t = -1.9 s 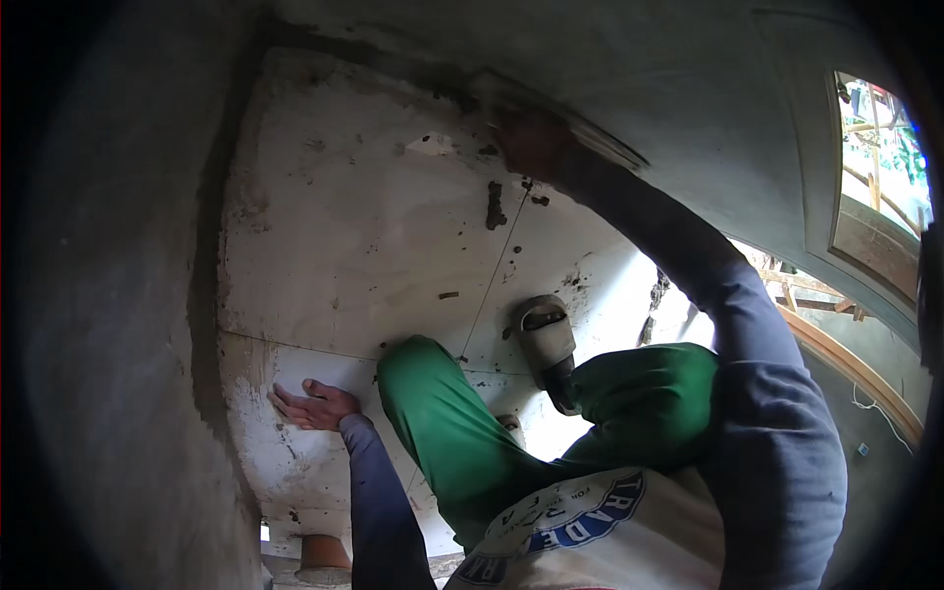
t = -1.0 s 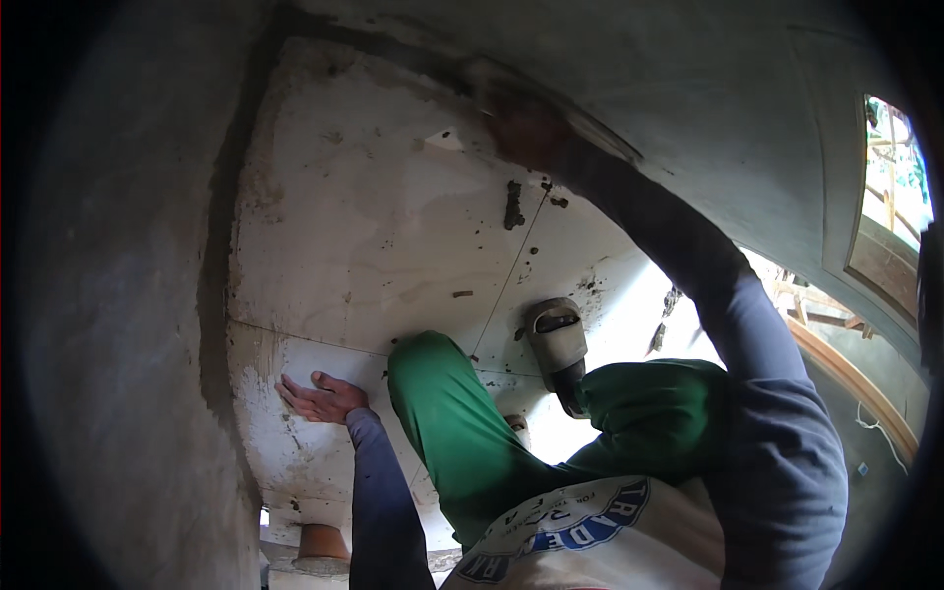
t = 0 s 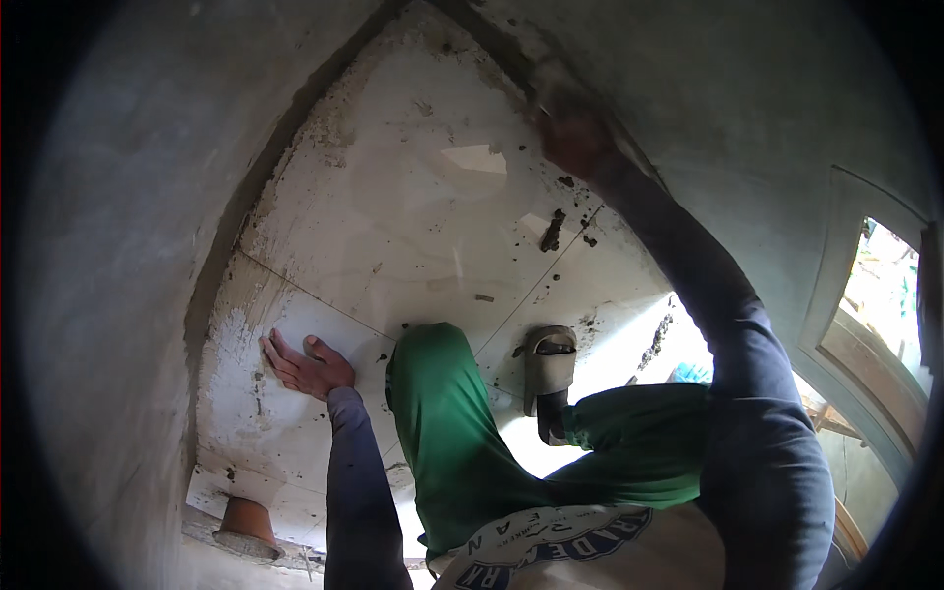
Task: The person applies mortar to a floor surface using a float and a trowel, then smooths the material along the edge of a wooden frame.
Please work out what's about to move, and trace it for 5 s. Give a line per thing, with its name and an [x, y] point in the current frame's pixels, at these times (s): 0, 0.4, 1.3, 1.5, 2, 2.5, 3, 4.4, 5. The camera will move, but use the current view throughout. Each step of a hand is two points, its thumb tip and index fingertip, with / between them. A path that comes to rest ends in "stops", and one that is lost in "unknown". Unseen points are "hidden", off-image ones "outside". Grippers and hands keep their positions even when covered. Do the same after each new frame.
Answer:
rectangular plastering float: [590, 115] [556, 54] [520, 28] [533, 41] [535, 44] [633, 186] [626, 167] [525, 58] [463, 111]
right hand: [538, 116]/[538, 91] [494, 74]/[500, 61] [465, 44]/[472, 32] [481, 44]/[479, 27] [487, 60]/[495, 36] [593, 185]/[601, 167] [578, 161]/[583, 143] [480, 77]/[488, 59] [430, 131]/[431, 108]

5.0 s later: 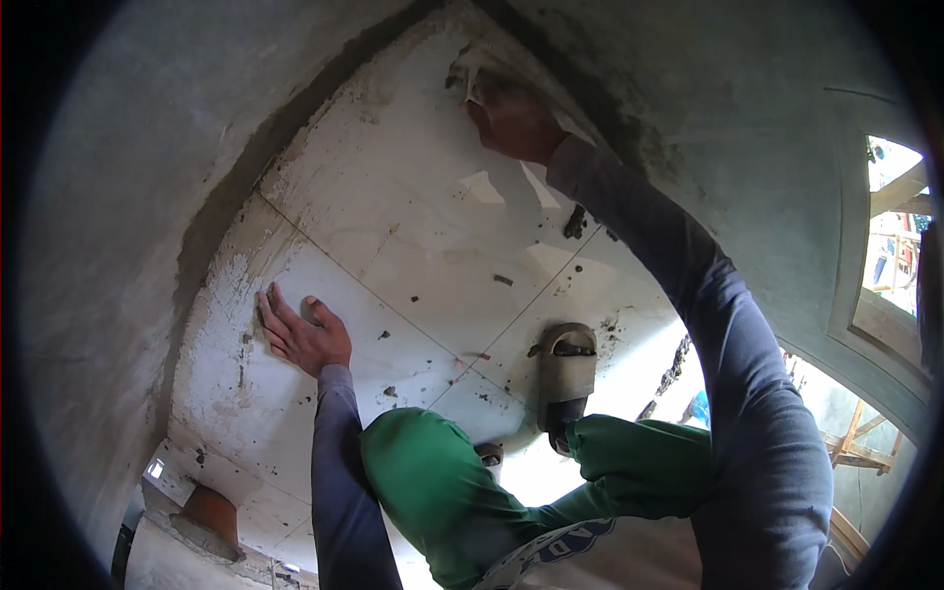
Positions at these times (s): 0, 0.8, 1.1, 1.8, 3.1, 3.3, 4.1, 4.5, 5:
rectangular plastering float: [501, 86] [607, 107] [680, 235] [673, 261] [702, 234] [691, 237] [707, 249] [676, 221] [485, 213]
left hand: [307, 297]/[271, 284] [309, 287]/[275, 274] [292, 293]/[259, 281] [269, 287]/[235, 279] [297, 279]/[259, 278] [297, 278]/[259, 277] [299, 274]/[260, 273] [300, 276]/[260, 276] [307, 275]/[269, 273]
right hand: [469, 99]/[471, 82] [573, 124]/[574, 111] [648, 233]/[653, 210] [653, 263]/[656, 244] [668, 235]/[674, 215] [657, 230]/[662, 208] [671, 233]/[668, 217] [635, 212]/[636, 190] [505, 169]/[490, 147]

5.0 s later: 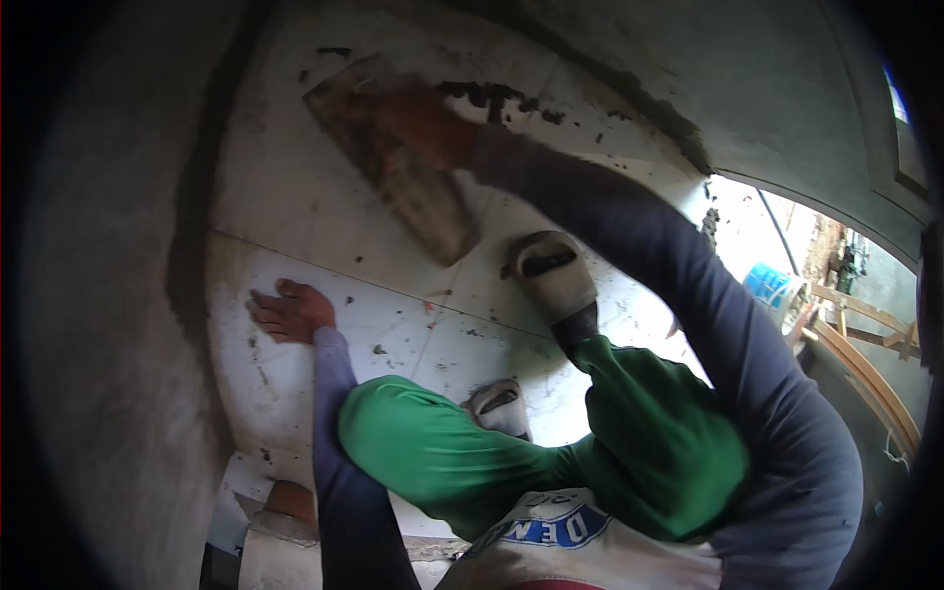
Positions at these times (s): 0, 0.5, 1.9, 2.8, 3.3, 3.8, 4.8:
rectangular plastering float: [395, 159] [371, 114] [620, 299] [644, 293] stops
blue bucket: [773, 292] [773, 292] [773, 292] [777, 294] [787, 173] hidden [750, 81]
orange mortar bucket with trowel: [799, 326] [799, 326] [799, 326] [799, 326] [799, 326] [799, 326] [795, 305]
left hand: [278, 280]/[251, 292] [288, 276]/[257, 289] [259, 267]/[231, 277] [441, 248]/[422, 225] [502, 308]/[487, 282] [562, 393]/[543, 368] [587, 173]/[564, 145]
right hand: [358, 120]/[340, 108] [354, 63]/[353, 46] [605, 245]/[599, 243] [778, 315]/[760, 304] [817, 211]/[810, 195] [754, 157]/[748, 143] [776, 309]/[786, 306]

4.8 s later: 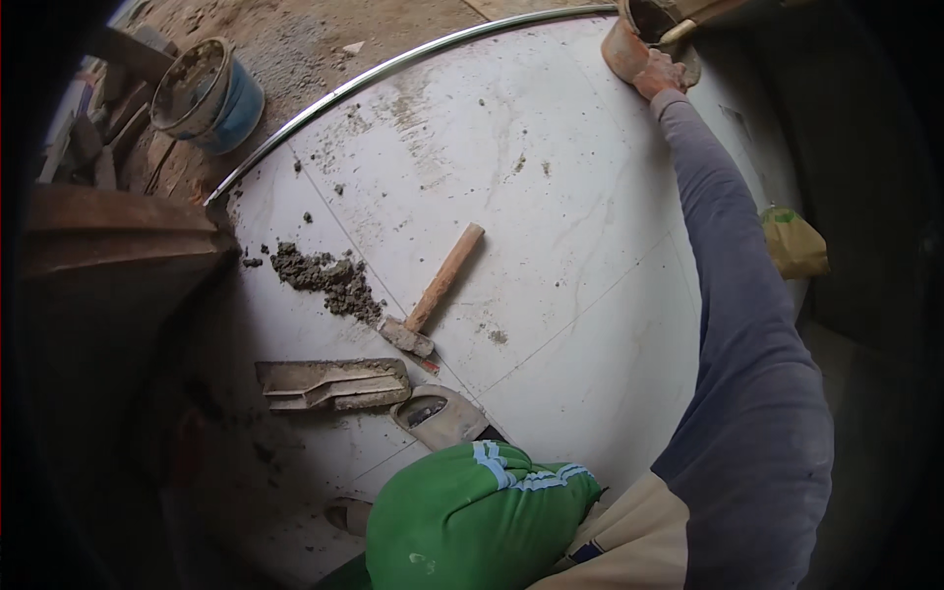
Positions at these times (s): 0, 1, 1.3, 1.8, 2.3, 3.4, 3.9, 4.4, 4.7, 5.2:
rectangular plastering float: [333, 385] [333, 385] [317, 460] [255, 409] [272, 350] [484, 310] [338, 248] [335, 202] [339, 249] [287, 238]
orange mortar bucket with trowel: [649, 41] [519, 142] stops
wooden-handled hammer: [435, 295] [435, 295] [435, 295] [435, 295] [435, 295] [441, 338] [492, 361] stops
left hand: [198, 421]/[194, 407] [242, 438]/[240, 429] [245, 483]/[242, 472] [239, 478]/[238, 467] [224, 454]/[224, 443] [229, 427]/[229, 418] [226, 412]/[224, 397] [252, 438]/[249, 424] [252, 436]/[250, 421] [242, 440]/[239, 428]
right hand: [644, 74]/[652, 54] [338, 369]/[314, 342] [290, 456]/[284, 441] [241, 401]/[245, 401] [264, 338]/[267, 336] [480, 282]/[465, 292] [328, 238]/[338, 215] [326, 228]/[322, 200] [338, 271]/[318, 261] [301, 271]/[293, 268]

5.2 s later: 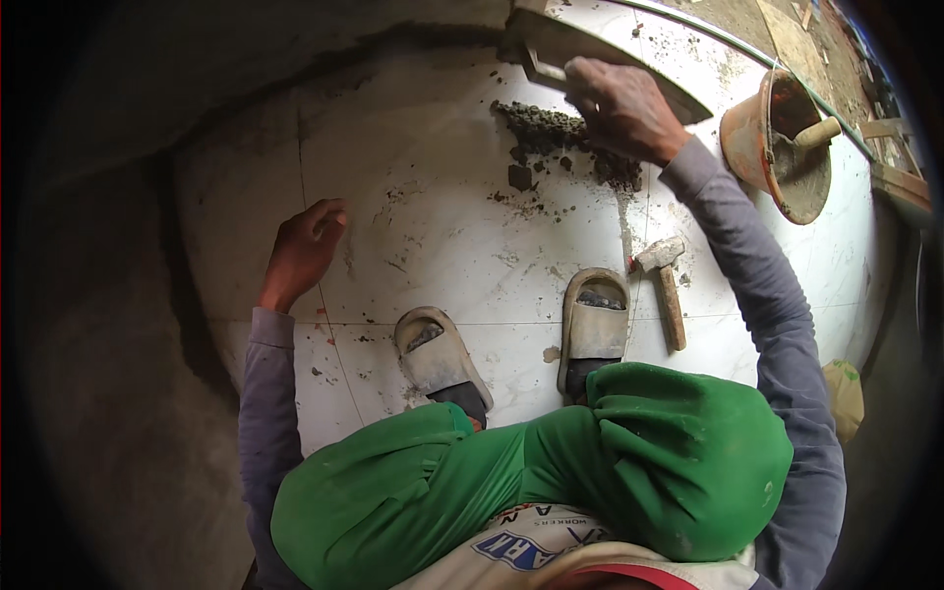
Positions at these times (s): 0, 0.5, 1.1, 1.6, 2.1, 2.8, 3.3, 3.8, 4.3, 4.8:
rectangular plastering float: [597, 62] [584, 12] outside [506, 5] [428, 25] outside outside outside outside outside
left hand: [346, 218]/[345, 205] [330, 234]/[333, 226] [303, 231]/[306, 220] [308, 221]/[312, 204] [304, 197]/[300, 183] [275, 246]/[258, 239] stops
right hand: [578, 97]/[576, 88] [551, 49]/[515, 37] [509, 34]/[475, 28] [462, 56]/[445, 45] [406, 53]/[382, 49] [457, 53]/[430, 51] [524, 40]/[504, 33] [561, 33]/[552, 27] [575, 30]/[560, 25] [533, 30]/[527, 27]

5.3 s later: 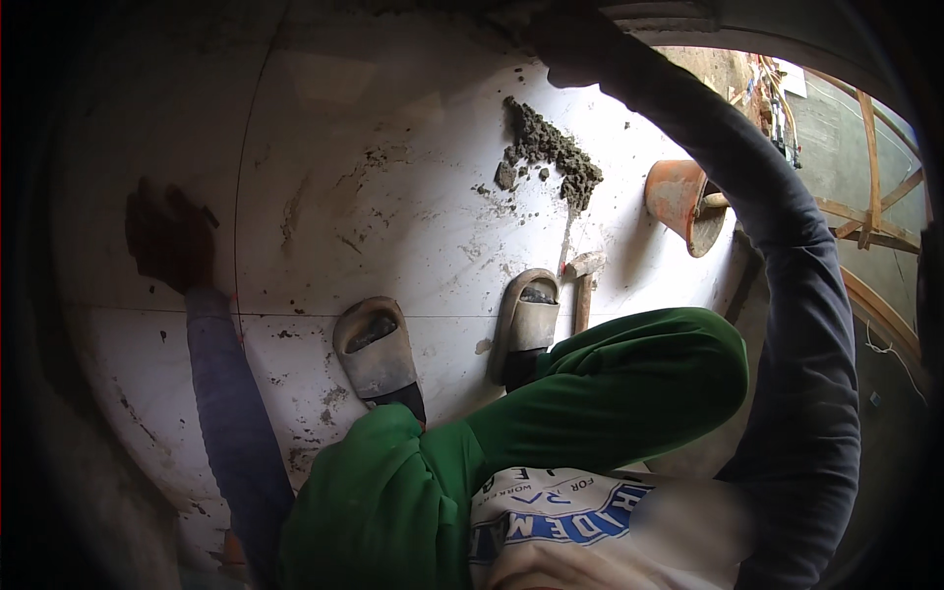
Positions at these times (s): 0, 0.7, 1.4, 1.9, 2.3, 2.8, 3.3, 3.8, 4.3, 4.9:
rectangular plastering float: [612, 21] [628, 36] outside [351, 102] [328, 97] [509, 141] [568, 197] [544, 173] [566, 112] [562, 108]
left hand: [175, 185]/[148, 175] [171, 186]/[146, 176] [175, 186]/[147, 176] [178, 190]/[148, 180] [175, 194]/[146, 184] [159, 193]/[135, 185] [147, 203]/[125, 188] [203, 170]/[174, 136] [362, 286]/[294, 233] [365, 250]/[302, 209]
right hand: [559, 64]/[549, 49] [590, 75]/[566, 59] [516, 50]/[478, 29] [315, 74]/[302, 43] [329, 49]/[317, 39] [542, 88]/[522, 90] [554, 141]/[546, 136] [583, 133]/[560, 142] [615, 75]/[580, 86] [606, 69]/[574, 86]

